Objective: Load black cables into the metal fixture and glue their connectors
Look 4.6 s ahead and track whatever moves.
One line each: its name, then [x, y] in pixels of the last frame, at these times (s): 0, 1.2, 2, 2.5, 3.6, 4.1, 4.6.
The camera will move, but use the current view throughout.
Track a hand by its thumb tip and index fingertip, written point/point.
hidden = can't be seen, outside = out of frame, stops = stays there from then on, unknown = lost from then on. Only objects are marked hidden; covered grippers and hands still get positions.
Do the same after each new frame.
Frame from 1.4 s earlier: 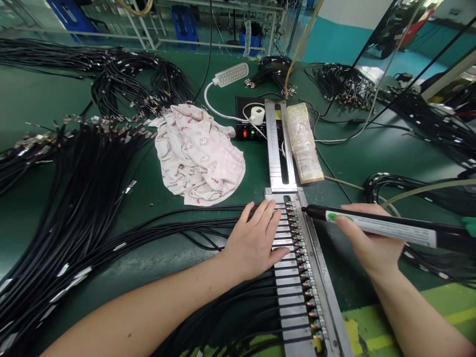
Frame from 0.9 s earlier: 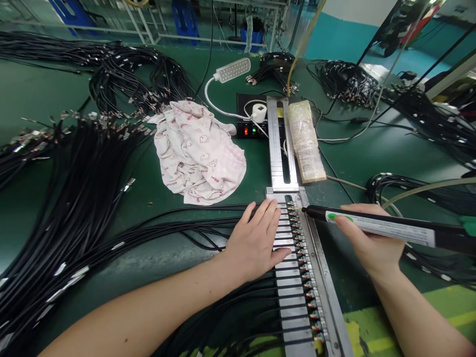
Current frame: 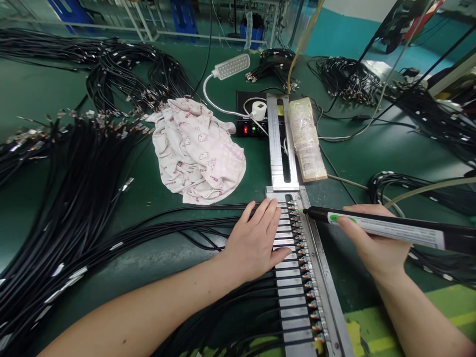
black glue dispenser with white label: [394, 230] [400, 234] [399, 233] [430, 245] [406, 242] stops
right hand: [339, 214]/[346, 211] [340, 218]/[348, 214] [339, 218]/[347, 215] [357, 224]/[365, 220] [345, 225]/[354, 222] stops

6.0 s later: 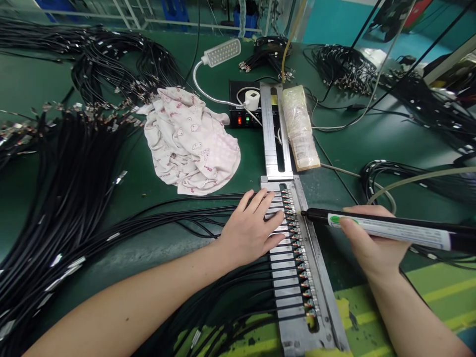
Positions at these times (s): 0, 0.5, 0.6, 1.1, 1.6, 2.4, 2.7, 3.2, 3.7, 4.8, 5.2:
black glue dispenser with white label: [396, 230] [396, 230] [396, 230] [397, 231] [399, 234] [404, 239] [404, 238] [405, 239] hidden [410, 240] [410, 241]
left hand: [284, 234]/[281, 215] [283, 234]/[280, 216] [283, 234]/[280, 215] [283, 234]/[280, 216] [283, 234]/[280, 216] [282, 233]/[278, 220] [282, 233]/[277, 221] [281, 233]/[278, 221] [279, 233]/[280, 224] [280, 232]/[277, 229] [279, 232]/[277, 228]

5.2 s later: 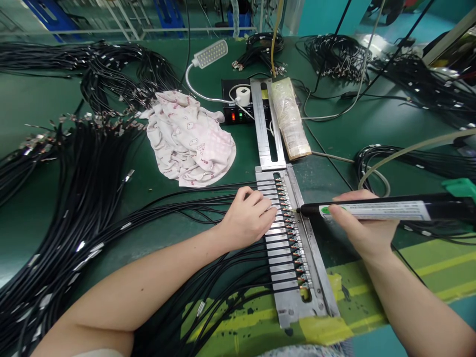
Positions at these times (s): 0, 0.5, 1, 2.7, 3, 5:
black glue dispenser with white label: [388, 210] [391, 211] [404, 217] [403, 213] [437, 220] [401, 230]
left hand: [273, 215]/[272, 213] [272, 215]/[272, 213] [276, 222]/[273, 219] [275, 221]/[272, 219] [276, 222]/[272, 220] [276, 227]/[271, 227]
right hand: [329, 203]/[336, 202] [331, 201]/[339, 198] [335, 207]/[343, 206] [336, 203]/[345, 201] [354, 208]/[358, 204] [341, 216]/[348, 213]

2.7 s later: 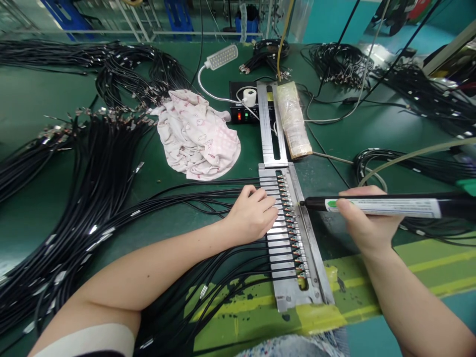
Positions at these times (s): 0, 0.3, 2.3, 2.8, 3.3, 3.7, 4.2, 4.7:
black glue dispenser with white label: [394, 206] [423, 211] [392, 222] [402, 231] [395, 231] [396, 230] [397, 230] hidden
left hand: [276, 214]/[273, 213] [277, 215]/[273, 213] [277, 220]/[272, 220] [277, 226]/[274, 225] stops
right hand: [334, 198]/[342, 196] [350, 201]/[354, 198] [338, 210]/[345, 207] [344, 219]/[349, 216] [337, 218]/[345, 216] stops

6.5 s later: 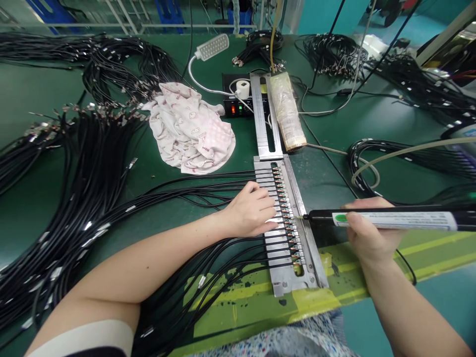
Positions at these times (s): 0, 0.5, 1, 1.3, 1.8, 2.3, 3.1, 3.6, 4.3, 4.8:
black glue dispenser with white label: hidden [392, 219] [393, 219] [393, 219] [392, 219] [416, 220] [397, 221] [396, 221] [396, 221] [421, 228]
left hand: [279, 224]/[270, 217] [280, 224]/[269, 216] [279, 223]/[269, 216] [279, 223]/[269, 216] [280, 224]/[270, 216] [276, 223]/[272, 214] [293, 287]/[275, 240] [290, 283]/[274, 241] [289, 282]/[275, 242] [288, 282]/[279, 242]

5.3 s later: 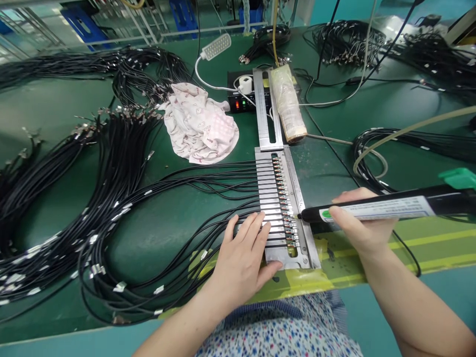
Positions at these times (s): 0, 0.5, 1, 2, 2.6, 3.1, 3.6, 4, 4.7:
black glue dispenser with white label: [389, 207] [387, 207] [389, 207] [390, 207] [417, 218] [401, 228] stops
right hand: [328, 206]/[335, 204] [327, 205]/[334, 205] [327, 206]/[335, 204] [327, 206]/[336, 206] [350, 210]/[354, 204] [338, 218]/[344, 215] stops

